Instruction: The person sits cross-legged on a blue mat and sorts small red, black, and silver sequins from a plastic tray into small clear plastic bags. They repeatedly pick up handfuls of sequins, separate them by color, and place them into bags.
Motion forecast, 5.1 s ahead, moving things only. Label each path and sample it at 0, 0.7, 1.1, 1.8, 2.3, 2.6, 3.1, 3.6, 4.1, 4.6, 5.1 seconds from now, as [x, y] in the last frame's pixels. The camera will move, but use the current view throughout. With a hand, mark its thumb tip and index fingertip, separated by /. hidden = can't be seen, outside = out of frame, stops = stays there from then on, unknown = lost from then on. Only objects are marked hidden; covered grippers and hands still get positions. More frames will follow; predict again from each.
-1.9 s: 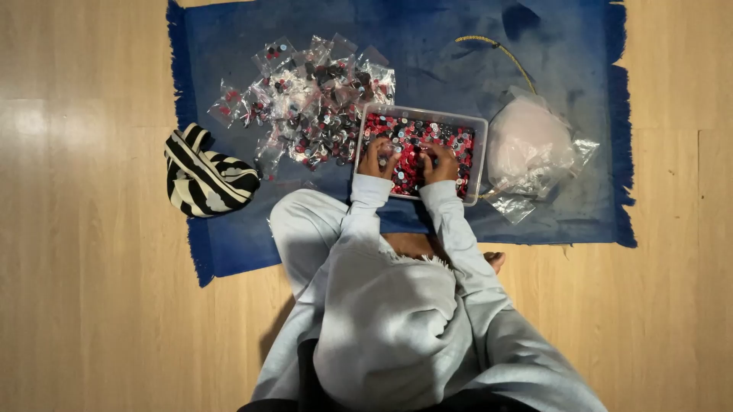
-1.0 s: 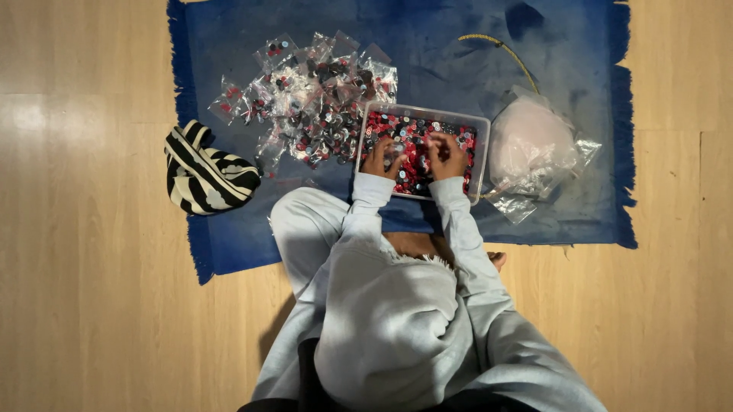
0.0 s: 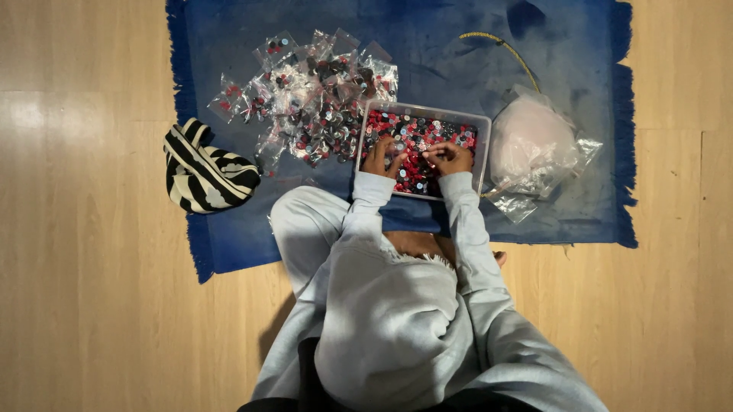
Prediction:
right hand: [422, 155]/[427, 147] [419, 148]/[424, 146] [426, 142]/[425, 137] [416, 151]/[419, 149] [419, 145]/[422, 142] [414, 140]/[414, 137] [409, 151]/[412, 146] [402, 152]/[404, 150] [410, 151]/[415, 141] [408, 148]/[414, 144] [414, 145]/[415, 144]

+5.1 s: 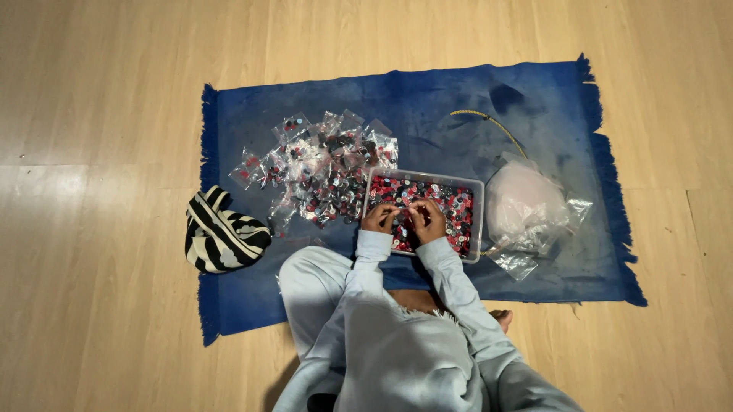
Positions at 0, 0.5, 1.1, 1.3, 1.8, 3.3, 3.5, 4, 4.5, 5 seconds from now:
small clear plastic bag with sequins: [402, 216] [402, 220] [377, 200] [332, 175] hidden hidden hidden hidden hidden hidden
small empty clear plastic bag: [515, 264] [515, 264] [515, 264] hidden hidden [403, 210] [402, 201] [405, 202] [488, 262] [491, 270]
small clear plastic bag: hidden hidden hidden hidden hidden hidden hidden hidden [518, 222] [433, 207]
left hand: [399, 210]/[397, 209] [401, 212]/[400, 211] [376, 196]/[376, 196] [333, 180]/[327, 175] [369, 198]/[368, 186] [401, 206]/[400, 200] [395, 205]/[390, 199] [390, 200]/[393, 189] [475, 268]/[489, 267] [423, 218]/[414, 202]
right hand: [410, 207]/[411, 205] [405, 211]/[405, 210] [432, 223]/[434, 218] [501, 257]/[513, 260] [512, 266]/[512, 267] [441, 207]/[445, 198] [509, 207]/[508, 198] [514, 219]/[523, 208] [514, 217]/[516, 220] [445, 209]/[442, 195]

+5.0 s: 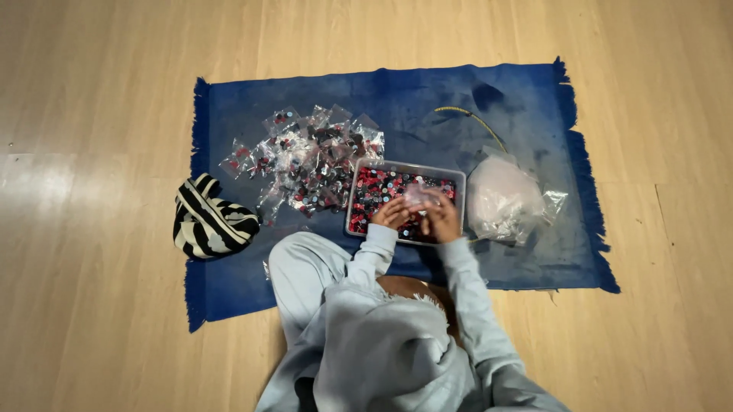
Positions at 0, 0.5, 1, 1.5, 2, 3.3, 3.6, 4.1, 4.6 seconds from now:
small clear plastic bag: [417, 199] [400, 201] [403, 204] [412, 203] [409, 202] [403, 205] [402, 204] [407, 205] [374, 193]
left hand: [407, 211]/[399, 196] [392, 200]/[388, 196] [403, 204]/[395, 204] [410, 215]/[412, 196] [410, 209]/[410, 192] [404, 203]/[403, 187] [402, 202]/[401, 185] [410, 209]/[410, 192] [381, 184]/[369, 175]
right hand: [427, 199]/[425, 187] [408, 205]/[410, 200] [405, 206]/[413, 197] [409, 205]/[420, 199] [408, 206]/[407, 200] [405, 208]/[412, 200] [406, 205]/[407, 202] [411, 198]/[418, 198] [384, 215]/[387, 200]

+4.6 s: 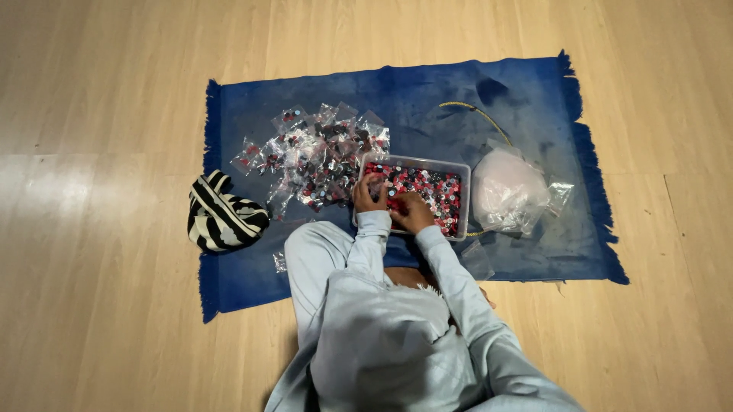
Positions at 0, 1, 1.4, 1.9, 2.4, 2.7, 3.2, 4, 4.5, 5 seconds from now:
small clear plastic bag: [379, 190] [400, 198] [378, 190] [390, 189] [401, 193] [391, 188] [390, 189] [400, 195] [379, 189] [381, 190]
left hand: [385, 181]/[373, 173] [407, 200]/[407, 187] [385, 180]/[371, 172] [403, 189]/[388, 174] [405, 197]/[399, 185] [401, 189]/[392, 175] [401, 187]/[390, 173] [403, 198]/[400, 182] [384, 180]/[375, 170] [394, 184]/[382, 177]
right hand: [389, 212]/[392, 198] [404, 195]/[405, 192] [379, 219]/[378, 200] [418, 196]/[415, 187] [403, 191]/[401, 182] [420, 192]/[436, 174] [397, 200]/[398, 196] [402, 190]/[405, 180] [392, 198]/[396, 180] [405, 193]/[408, 191]

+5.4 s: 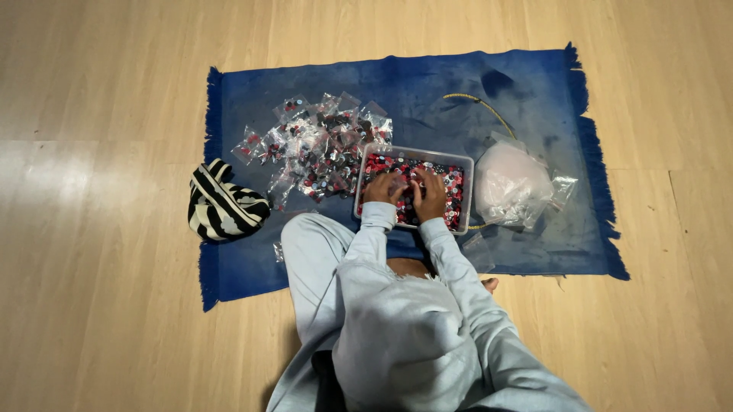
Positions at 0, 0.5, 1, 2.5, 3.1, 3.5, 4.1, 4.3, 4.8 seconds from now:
left hand: [409, 187]/[400, 174] [397, 176]/[388, 169] [396, 175]/[386, 164] [410, 184]/[399, 171] [410, 185]/[398, 170] [411, 191]/[408, 174] [394, 177]/[385, 164] [398, 178]/[387, 165] [412, 189]/[406, 176]
right hand: [412, 180]/[414, 167] [417, 173]/[414, 161] [389, 200]/[390, 193] [416, 189]/[431, 175] [419, 184]/[421, 164] [410, 181]/[419, 165] [392, 213]/[391, 199] [407, 190]/[411, 188] [409, 181]/[410, 179]

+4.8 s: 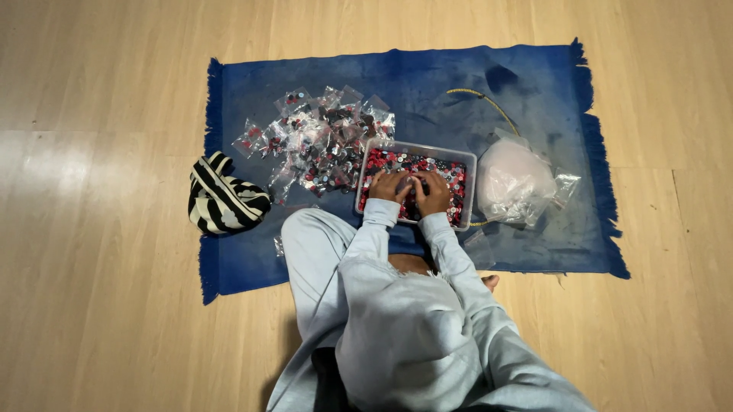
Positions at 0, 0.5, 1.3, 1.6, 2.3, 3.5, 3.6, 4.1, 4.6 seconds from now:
small clear plastic bag: [404, 183] [389, 176] [404, 182] [405, 186] [397, 181] [390, 178] [387, 177] [383, 174] [390, 179]
left hand: [414, 185]/[409, 171] [397, 172]/[387, 160] [412, 183]/[404, 170] [410, 185]/[408, 171] [406, 179]/[396, 167] [399, 174]/[389, 162] [394, 172]/[385, 159] [390, 170]/[378, 157] [402, 178]/[389, 164]
right hand: [412, 176]/[413, 174] [396, 191]/[399, 183] [420, 174]/[424, 175] [409, 178]/[410, 177] [409, 183]/[412, 180] [416, 170]/[418, 162] [395, 179]/[406, 163] [398, 207]/[398, 199] [421, 181]/[422, 178]

